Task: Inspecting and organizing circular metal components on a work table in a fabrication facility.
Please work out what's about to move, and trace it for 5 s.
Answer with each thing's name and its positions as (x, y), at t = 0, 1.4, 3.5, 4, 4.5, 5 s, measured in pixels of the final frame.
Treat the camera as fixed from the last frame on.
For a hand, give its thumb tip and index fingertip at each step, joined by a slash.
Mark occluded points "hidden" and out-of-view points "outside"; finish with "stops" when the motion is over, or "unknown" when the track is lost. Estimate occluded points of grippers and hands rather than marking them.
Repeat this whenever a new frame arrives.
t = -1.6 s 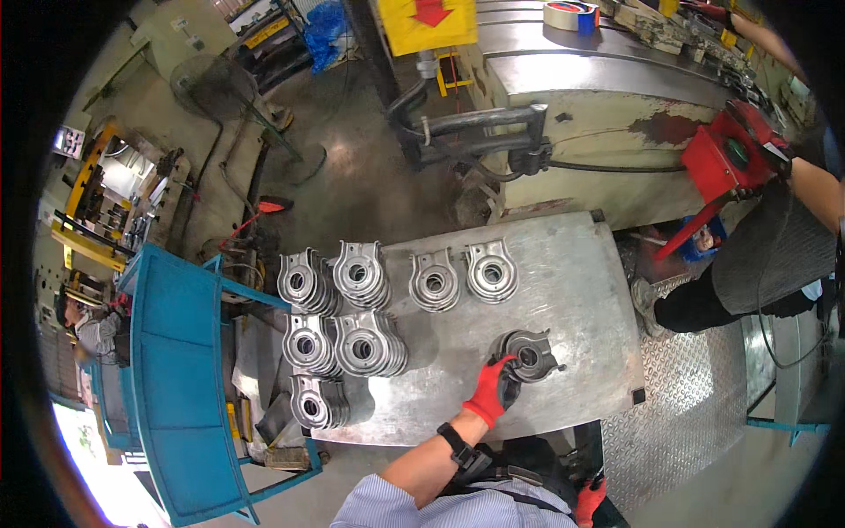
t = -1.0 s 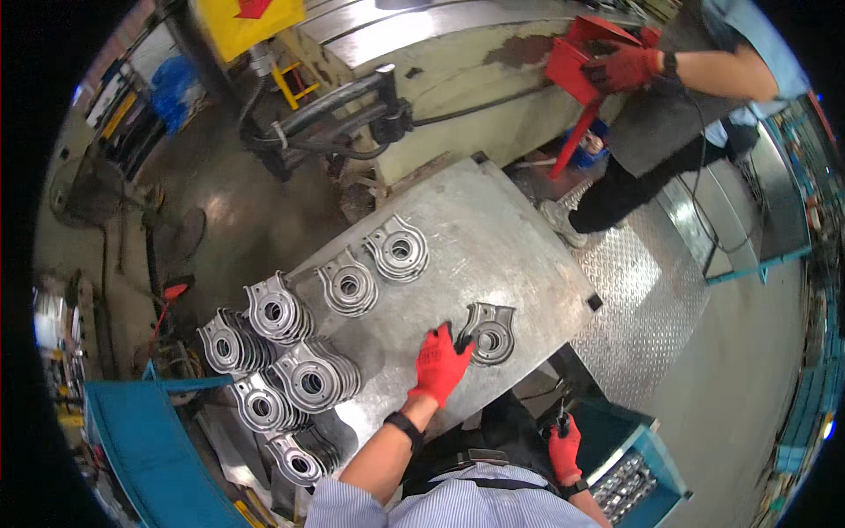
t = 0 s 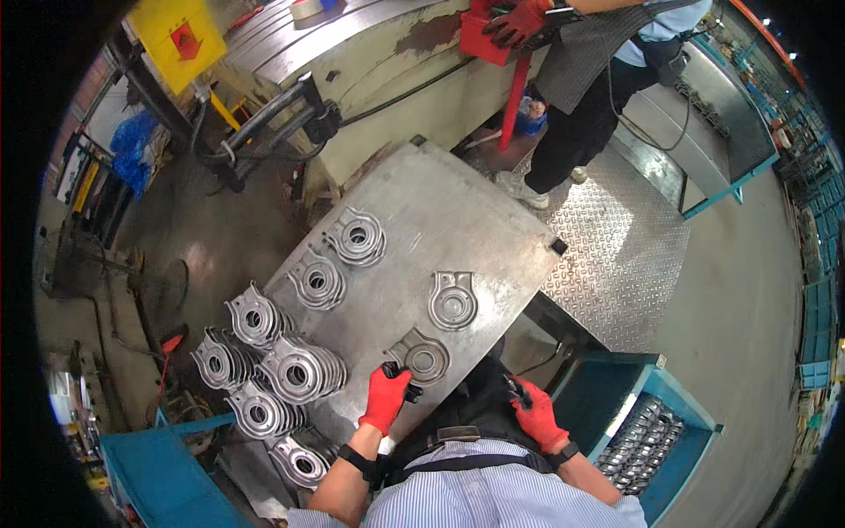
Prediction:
round stamped metal bracket: (421, 359) (446, 357) (311, 278) stops
round stamped metal bracket: (453, 304) (453, 304) (453, 304) (458, 318) (458, 339) (460, 340)
pneumatic pencil grinder: (516, 391) (487, 385) (527, 383) (523, 384) (495, 373) (494, 374)
left hand: (410, 371)/(409, 373) (439, 370)/(431, 362) (412, 303)/(389, 291) (450, 323)/(433, 317) (448, 346)/(439, 343) (454, 347)/(441, 344)
right hand: (512, 401)/(512, 379) (489, 396)/(487, 376) (525, 394)/(527, 376) (520, 396)/(524, 377) (498, 385)/(497, 364) (497, 385)/(495, 364)

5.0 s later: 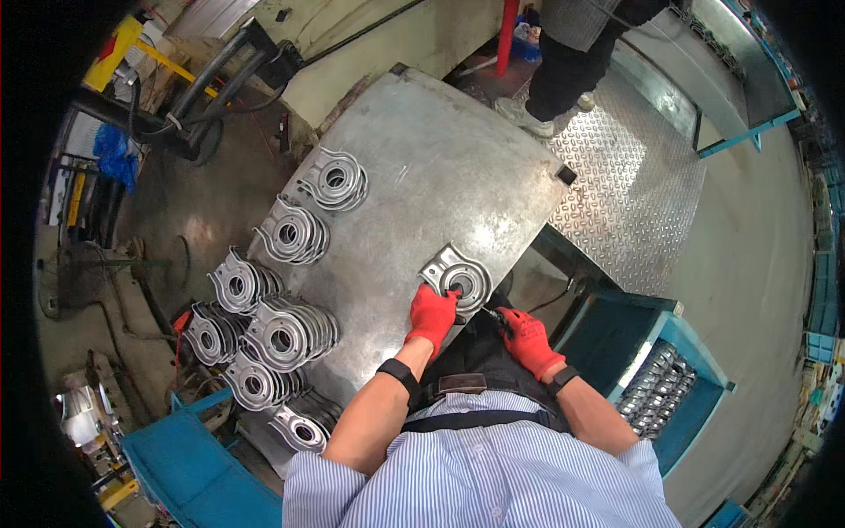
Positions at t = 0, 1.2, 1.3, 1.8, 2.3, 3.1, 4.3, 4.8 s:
round stamped metal bracket: (459, 282) (461, 282) (462, 281) (404, 245) (326, 190) (317, 186) stops
pneumatic pencil grinder: (499, 319) (501, 317) (498, 317) (553, 297) (563, 278) hidden (450, 197) (437, 204)
left hand: (454, 291)/(440, 288) (457, 292)/(440, 289) (459, 291)/(441, 288) (382, 261)/(384, 265) (312, 203)/(294, 200) (420, 136)/(392, 125) (517, 241)/(512, 233) (504, 279)/(499, 276)
right hand: (502, 332)/(499, 308) (501, 334)/(502, 309) (502, 333)/(503, 308) (548, 304)/(550, 286) (559, 286)/(563, 272) (569, 275)/(572, 253) (432, 248)/(422, 244) (407, 300)/(412, 305)

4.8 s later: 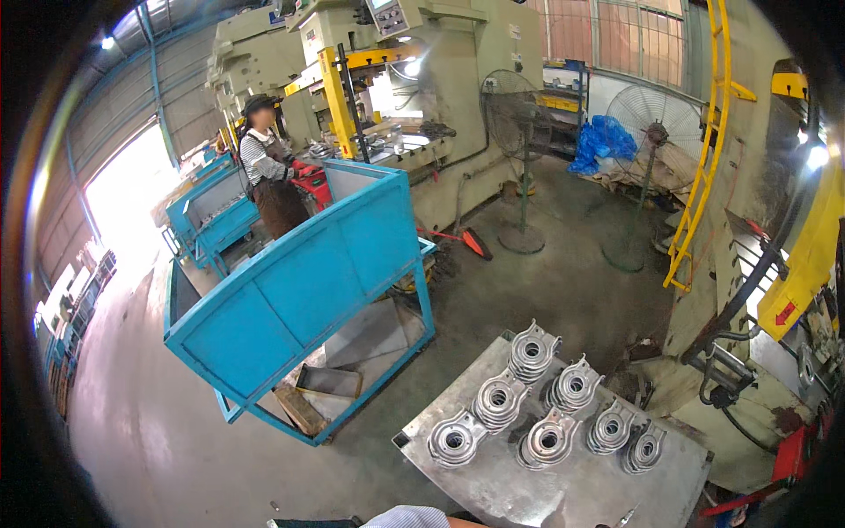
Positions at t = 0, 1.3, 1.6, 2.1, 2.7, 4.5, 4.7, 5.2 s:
pneumatic pencil grinder: (625, 520) (587, 527) (587, 527) (588, 527) (590, 526) (576, 508) (569, 515) outside
right hand: outside (665, 441)/(694, 386) (653, 450)/(680, 405) (690, 454)/(718, 407) (698, 458)/(729, 408) outside outside outside

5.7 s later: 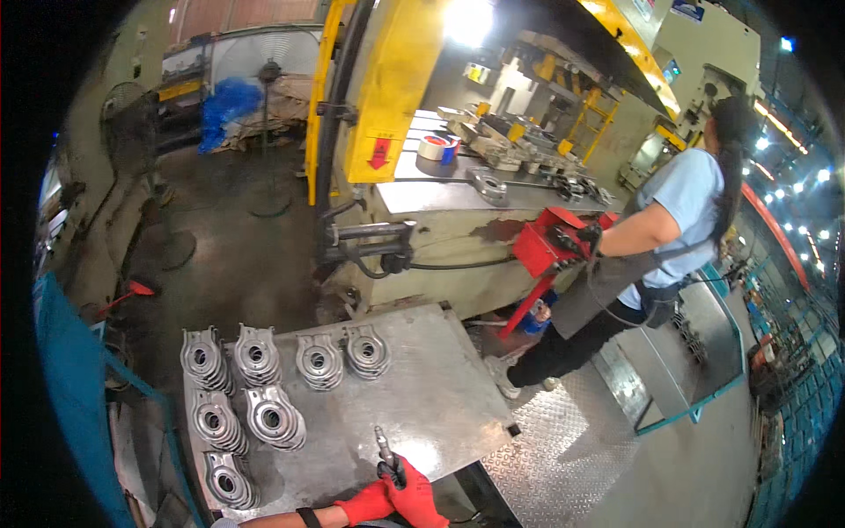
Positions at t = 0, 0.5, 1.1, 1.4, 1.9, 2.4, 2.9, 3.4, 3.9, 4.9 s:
pneumatic pencil grinder: (388, 457) (377, 456) (406, 456) (412, 474) (406, 473) (417, 472) (412, 477) (410, 480) (403, 484) hidden
left hand: (399, 501)/(406, 491) (398, 497)/(401, 485) (400, 501)/(396, 497) (401, 498)/(397, 494) (400, 495)/(397, 491) (399, 492)/(396, 484) (397, 481)/(398, 472) (398, 481)/(397, 473) (397, 480)/(402, 477) (413, 318)/(405, 321)
right hand: (380, 472)/(387, 453) (376, 471)/(382, 457) (403, 472)/(411, 465) (407, 484)/(417, 481) (408, 482)/(418, 478) (412, 488)/(415, 483) (409, 493)/(414, 488) (407, 497)/(412, 492) (401, 494)/(406, 492) (471, 519)/(480, 513)

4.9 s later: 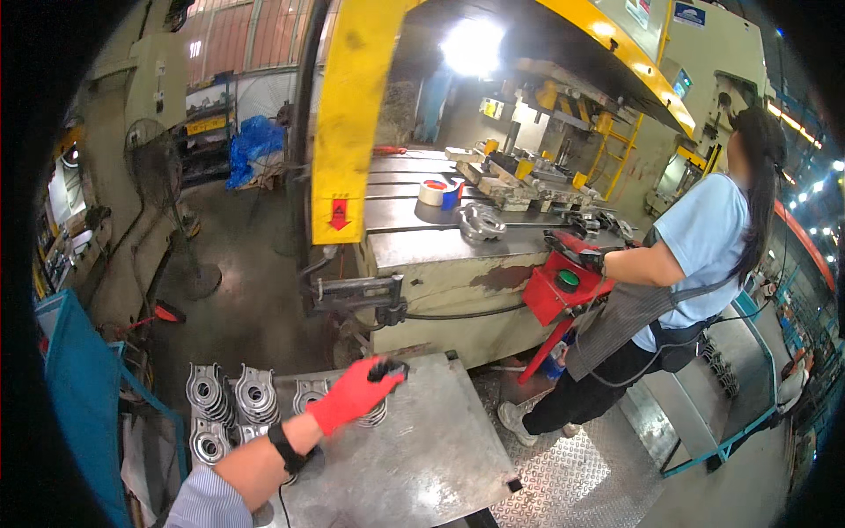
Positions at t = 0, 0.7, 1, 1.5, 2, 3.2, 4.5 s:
round stamped metal bracket: (482, 218) (486, 217) (477, 218) (474, 234) (496, 329) (435, 484) (385, 513)
round stamped metal bracket: (482, 228) (483, 223) (474, 224) (469, 240) (485, 334) (441, 483) (441, 483)
left hand: (400, 378)/(394, 380) (487, 238)/(484, 211) (478, 243)/(472, 224) (455, 258)/(475, 228) (487, 318)/(495, 312) (423, 476)/(418, 473) (379, 520)/(377, 512)

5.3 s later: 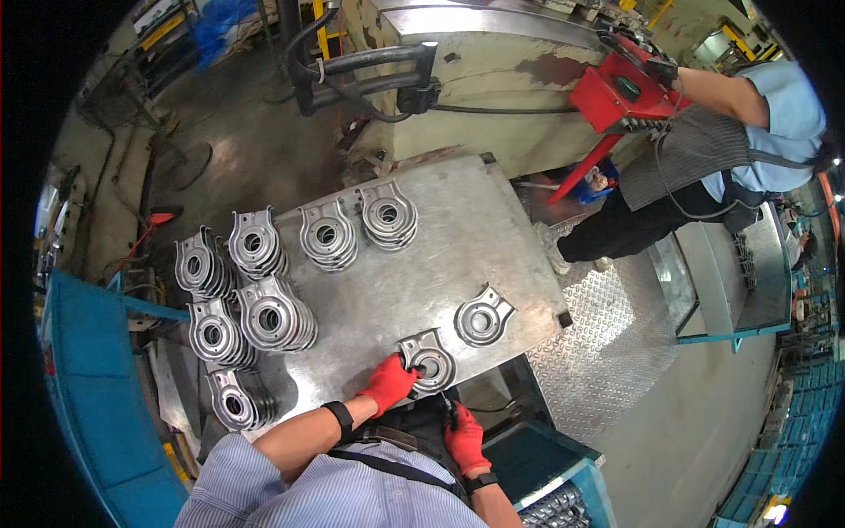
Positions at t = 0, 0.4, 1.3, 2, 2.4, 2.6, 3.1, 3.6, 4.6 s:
pneumatic pencil grinder: (449, 408) (451, 410) (450, 408) (446, 411) (443, 409) (445, 409) (448, 409) (485, 424) hidden
round stamped metal bracket: (428, 366) (428, 365) (428, 367) (426, 366) (426, 366) (426, 366) (426, 364) (357, 248) (307, 225)
left hand: (417, 371)/(408, 362) (419, 373)/(409, 362) (416, 373)/(407, 362) (416, 372)/(409, 362) (417, 373)/(409, 362) (417, 372)/(410, 361) (419, 372)/(414, 365) (341, 252)/(333, 257) (283, 227)/(280, 222)
right hand: (447, 423)/(453, 402) (446, 424)/(453, 403) (447, 424)/(454, 403) (443, 425)/(450, 403) (443, 424)/(450, 402) (443, 425)/(449, 403) (445, 422)/(455, 401) (479, 424)/(486, 411) (474, 436)/(486, 428)

